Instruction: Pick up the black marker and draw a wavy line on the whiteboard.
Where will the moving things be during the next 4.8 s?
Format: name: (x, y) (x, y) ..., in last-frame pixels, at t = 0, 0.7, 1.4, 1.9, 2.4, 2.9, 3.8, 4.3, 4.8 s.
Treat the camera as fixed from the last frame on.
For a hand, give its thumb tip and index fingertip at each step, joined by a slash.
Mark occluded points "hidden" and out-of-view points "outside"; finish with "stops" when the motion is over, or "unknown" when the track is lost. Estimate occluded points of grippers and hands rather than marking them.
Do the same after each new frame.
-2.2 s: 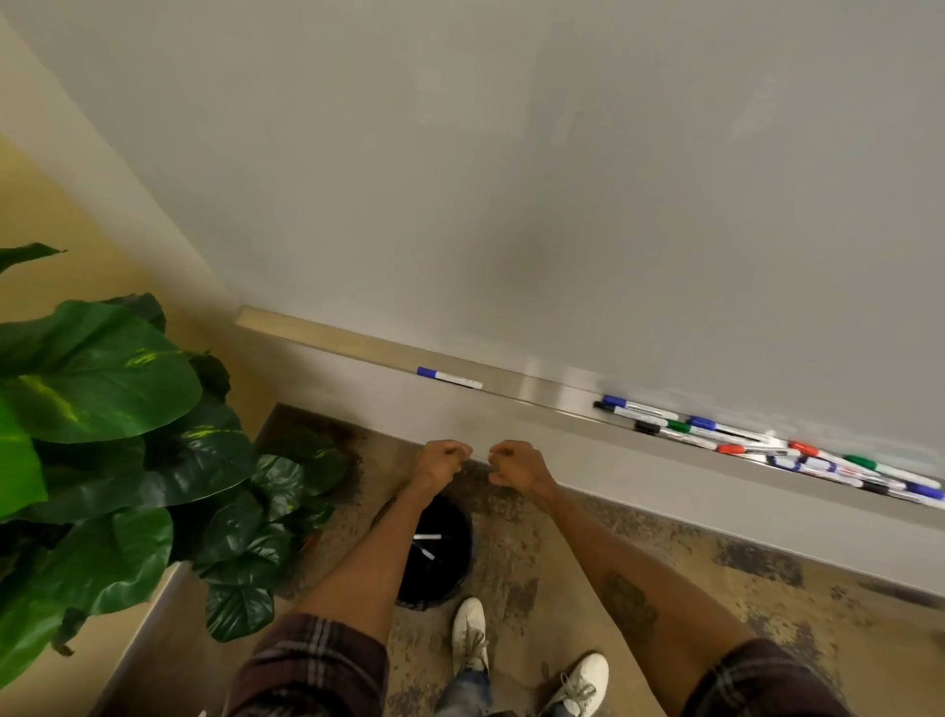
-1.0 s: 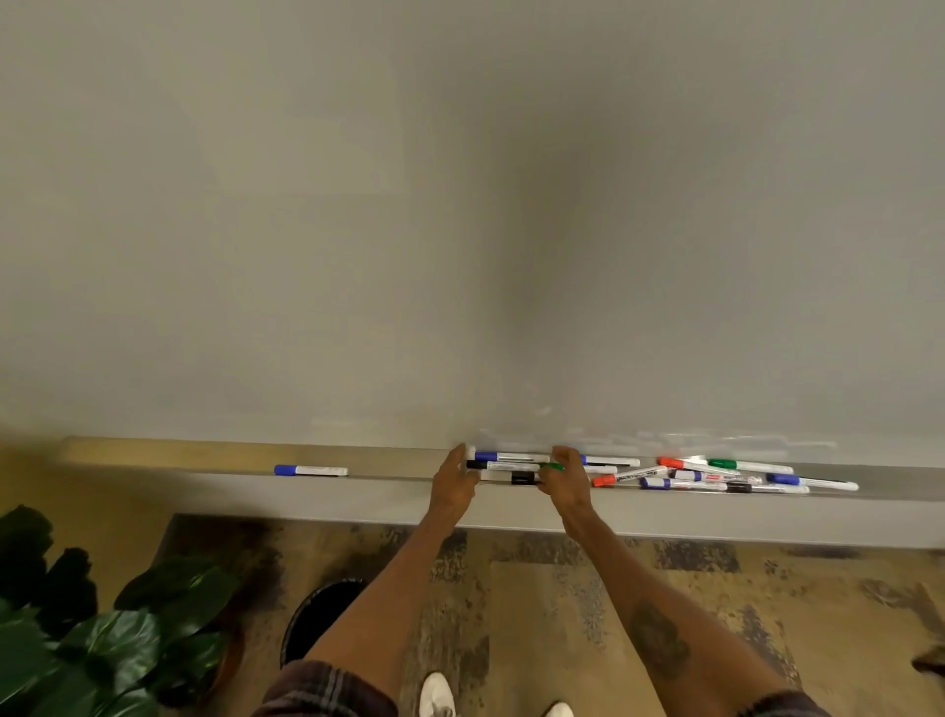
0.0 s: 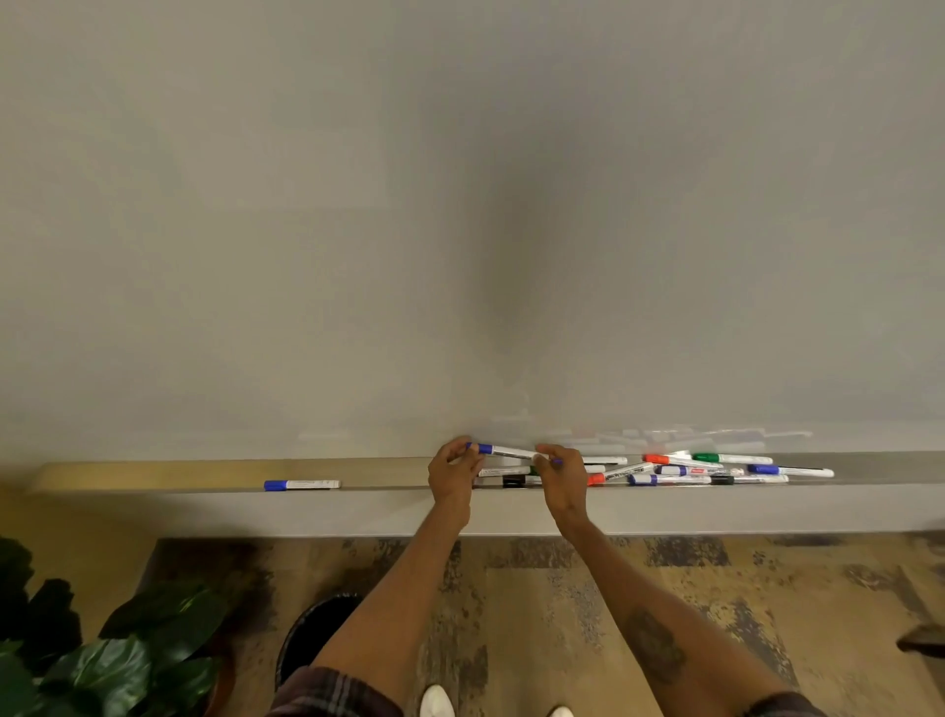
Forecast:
blue whiteboard marker: (511, 451) (545, 405) (581, 284) outside outside outside outside outside outside
blue marker cap: (484, 448) (526, 380) (561, 212) outside outside outside outside outside outside
left hand: (477, 451)/(472, 444) (540, 395)/(538, 386) (548, 192)/(586, 185) outside outside outside outside outside outside
right hand: (540, 458)/(541, 451) (543, 415)/(539, 405) (581, 281)/(583, 304) outside unknown

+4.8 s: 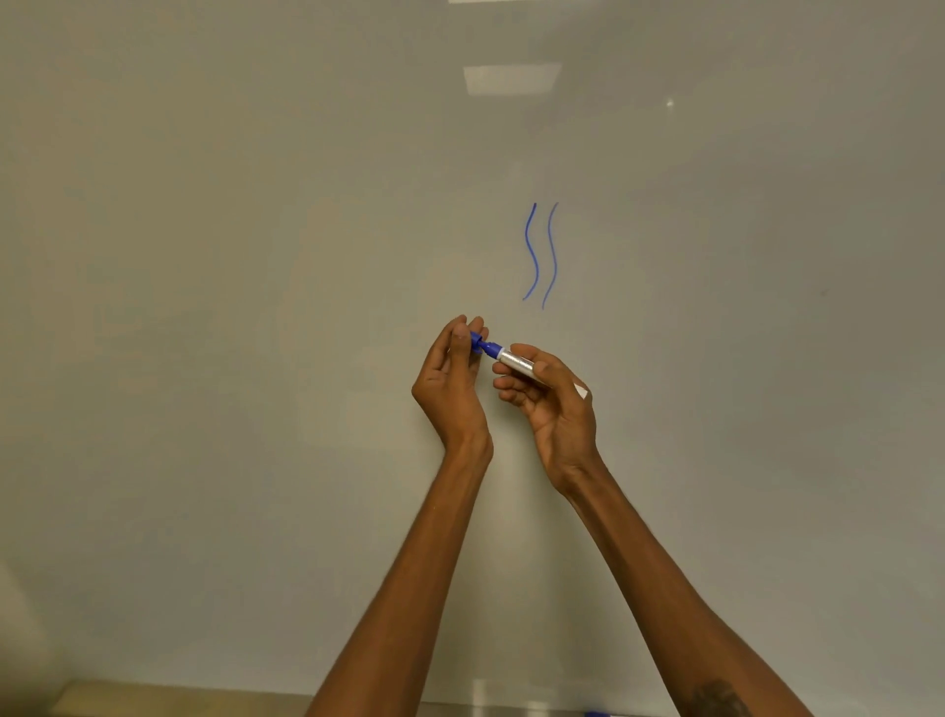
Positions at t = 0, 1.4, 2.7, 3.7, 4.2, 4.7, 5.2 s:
blue whiteboard marker: (530, 370) (328, 685) hidden hidden hidden hidden hidden
black whiteboard marker: outside outside outside outside outside (486, 673) (521, 601)
blue marker cap: (475, 342) (291, 670) hidden hidden hidden hidden hidden
black marker cap: outside outside outside outside outside (472, 663) (513, 591)
left hand: (462, 338)/(462, 325) (267, 683)/(290, 667) outside outside outside/(471, 715) (475, 656)/(478, 654) (505, 575)/(517, 575)
right hand: (536, 365)/(512, 350) (326, 690)/(309, 686) outside outside/(534, 713) outside (491, 681)/(484, 665) (514, 600)/(520, 602)

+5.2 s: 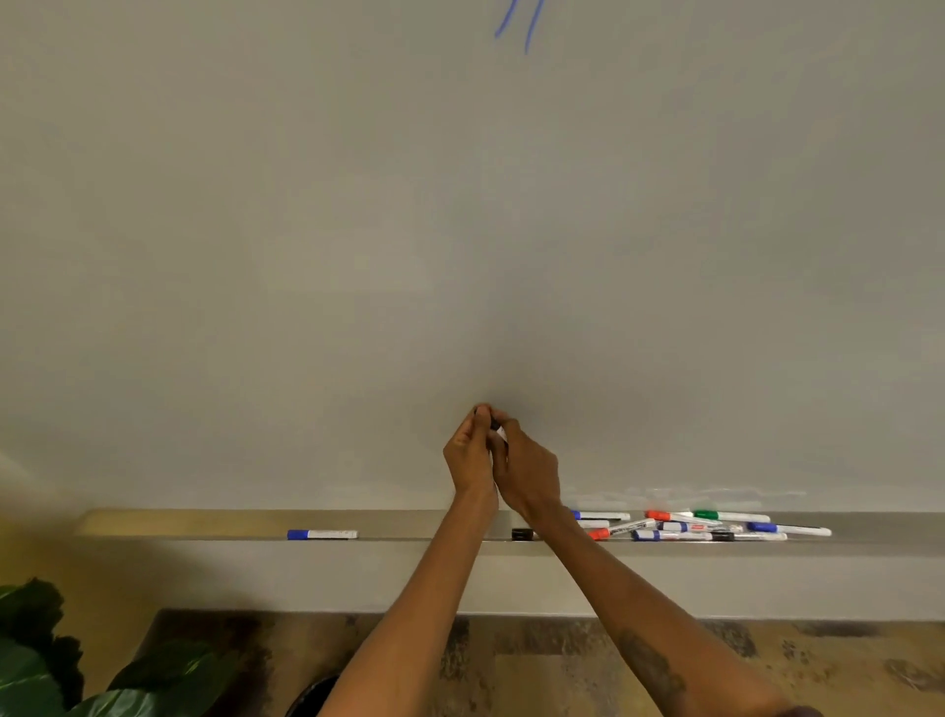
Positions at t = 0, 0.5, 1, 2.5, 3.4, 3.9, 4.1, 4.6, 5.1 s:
black whiteboard marker: (499, 432) (575, 285) (625, 34) outside (558, 126) (505, 184) (494, 195) (453, 235) (326, 343)
black marker cap: (492, 423) (483, 252) (448, 3) outside (388, 18) (427, 149) (431, 172) (397, 210) (284, 329)
left hand: (482, 409)/(495, 409) (502, 254)/(496, 245) outside outside (392, 19)/outside (401, 133)/(413, 115) (400, 159)/(416, 141) (362, 200)/(383, 185) (262, 320)/(280, 312)
right hand: (492, 431)/(499, 432) (571, 290)/(594, 245) (643, 50)/outside outside (559, 127)/(534, 105) (505, 181)/(485, 165) (493, 194)/(476, 175) (442, 233)/(425, 216) (364, 361)/(362, 354)

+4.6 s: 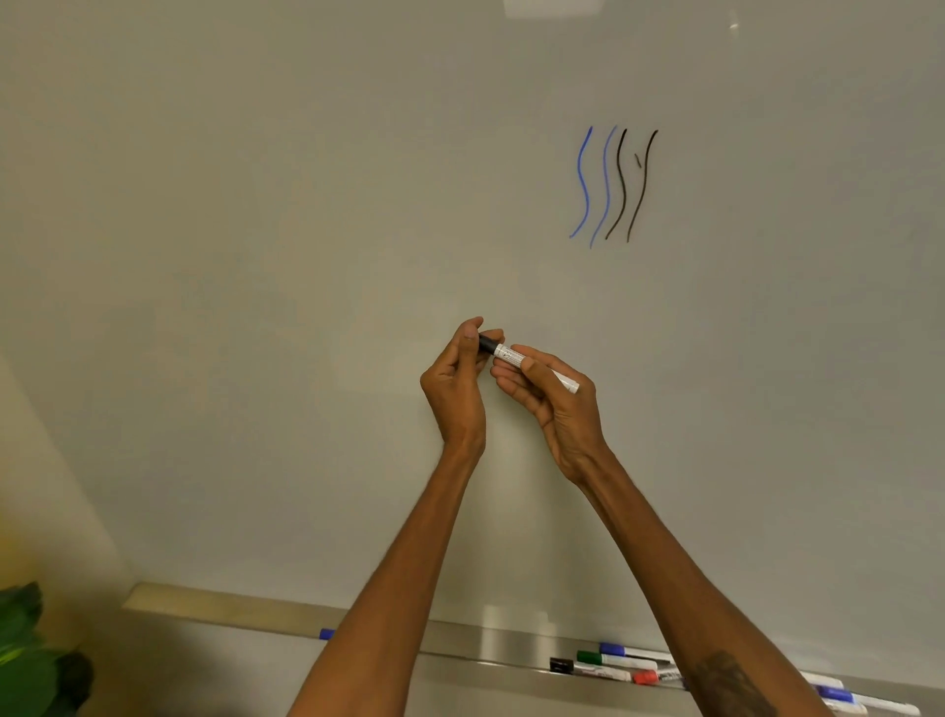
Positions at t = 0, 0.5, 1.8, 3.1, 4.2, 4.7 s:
black whiteboard marker: (529, 365) (408, 440) (359, 621) (358, 629) stops
black whiteboard marker: (591, 670) (591, 670) (591, 670) (591, 670) (588, 660) (584, 602)
black marker cap: (487, 344) (376, 426) (333, 619) stops
black marker cap: (561, 665) (561, 665) (561, 665) (561, 665) (561, 654) (576, 592)
left hand: (465, 337)/(478, 327) (362, 417)/(374, 412) (315, 645)/(319, 618) (481, 632)/(485, 628) (553, 656)/(548, 648) (578, 578)/(574, 568)
right hand: (522, 364)/(509, 350) (437, 459)/(435, 453) (388, 634)/(390, 626) (581, 661)/(582, 642) (626, 665)/(625, 662) (572, 595)/(570, 603)

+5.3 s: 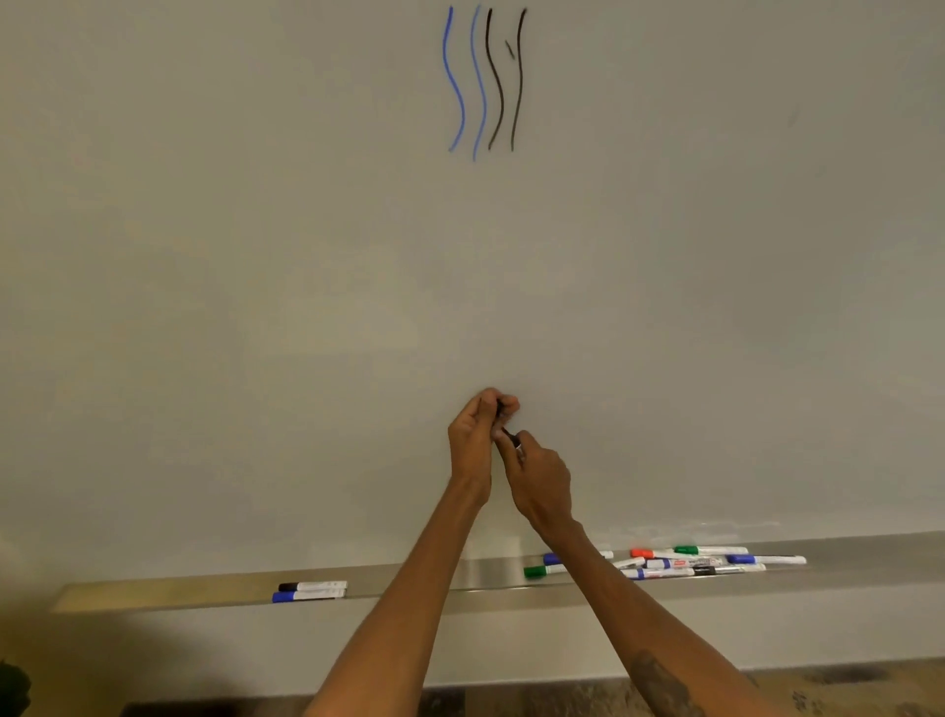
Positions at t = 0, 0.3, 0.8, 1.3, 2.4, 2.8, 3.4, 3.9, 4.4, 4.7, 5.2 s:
black whiteboard marker: (517, 445) (546, 356) (536, 158) (597, 109) (587, 68) (577, 199) (495, 275) (601, 120) (614, 71) (599, 114) (631, 50)
black marker cap: (499, 409) (465, 311) (418, 138) (404, 98) (406, 101) (401, 102) (402, 247) (371, 135) (400, 97) stops
left hand: (492, 399)/(509, 400) (475, 304)/(486, 304) (424, 135)/(409, 96) (407, 88)/(390, 44) (405, 92)/(390, 47) (401, 98)/(393, 63) (381, 232)/(376, 217) (383, 131)/(380, 115) (391, 90)/(384, 55) (391, 93)/(387, 61) (391, 94)/(392, 70)
right hand: (501, 435)/(509, 453) (546, 352)/(551, 327) (554, 145)/(538, 117) (591, 93)/(569, 77) (582, 63)/(585, 28) (566, 192)/(560, 174) (498, 273)/(477, 264) (595, 118)/(601, 92) (605, 71)/(616, 29) (593, 121)/(592, 91) (620, 43)/(625, 11)

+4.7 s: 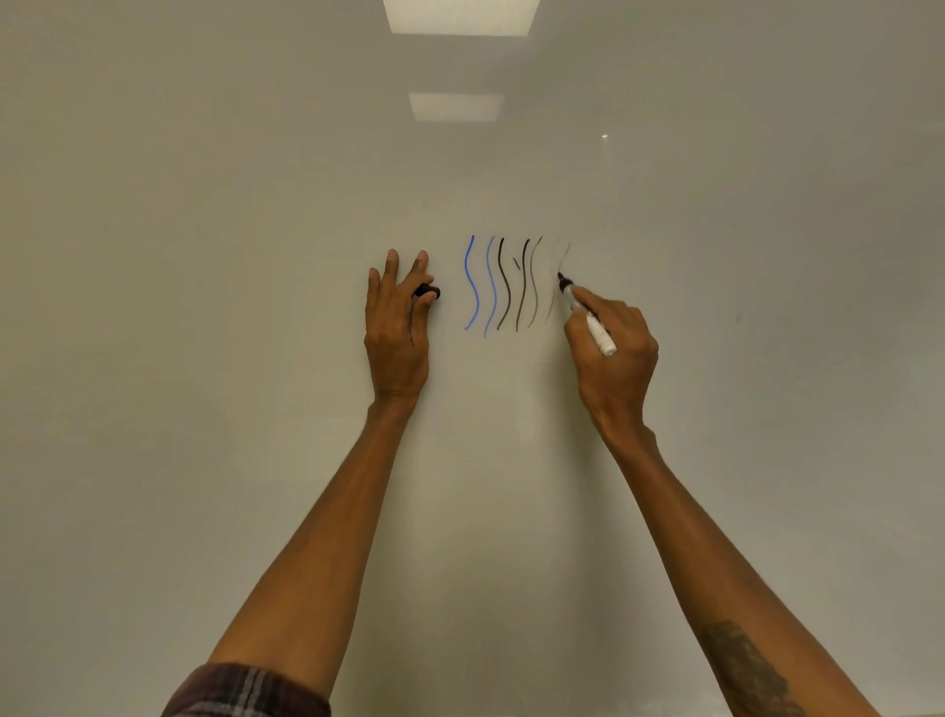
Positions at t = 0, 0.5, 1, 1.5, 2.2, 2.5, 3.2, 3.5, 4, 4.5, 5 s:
black whiteboard marker: (588, 316) (610, 277) (602, 326) (564, 354) (491, 393) (486, 392) (486, 439) (499, 405) (523, 388) (536, 395) (543, 436)
right hand: (584, 321)/(581, 299) (602, 273)/(604, 252) (599, 317)/(599, 297) (553, 352)/(554, 332) (476, 385)/(484, 365) (474, 382)/(482, 371) (486, 413)/(490, 423) (497, 388)/(498, 385) (514, 379)/(518, 369) (527, 382)/(531, 370) (524, 427)/(523, 415)

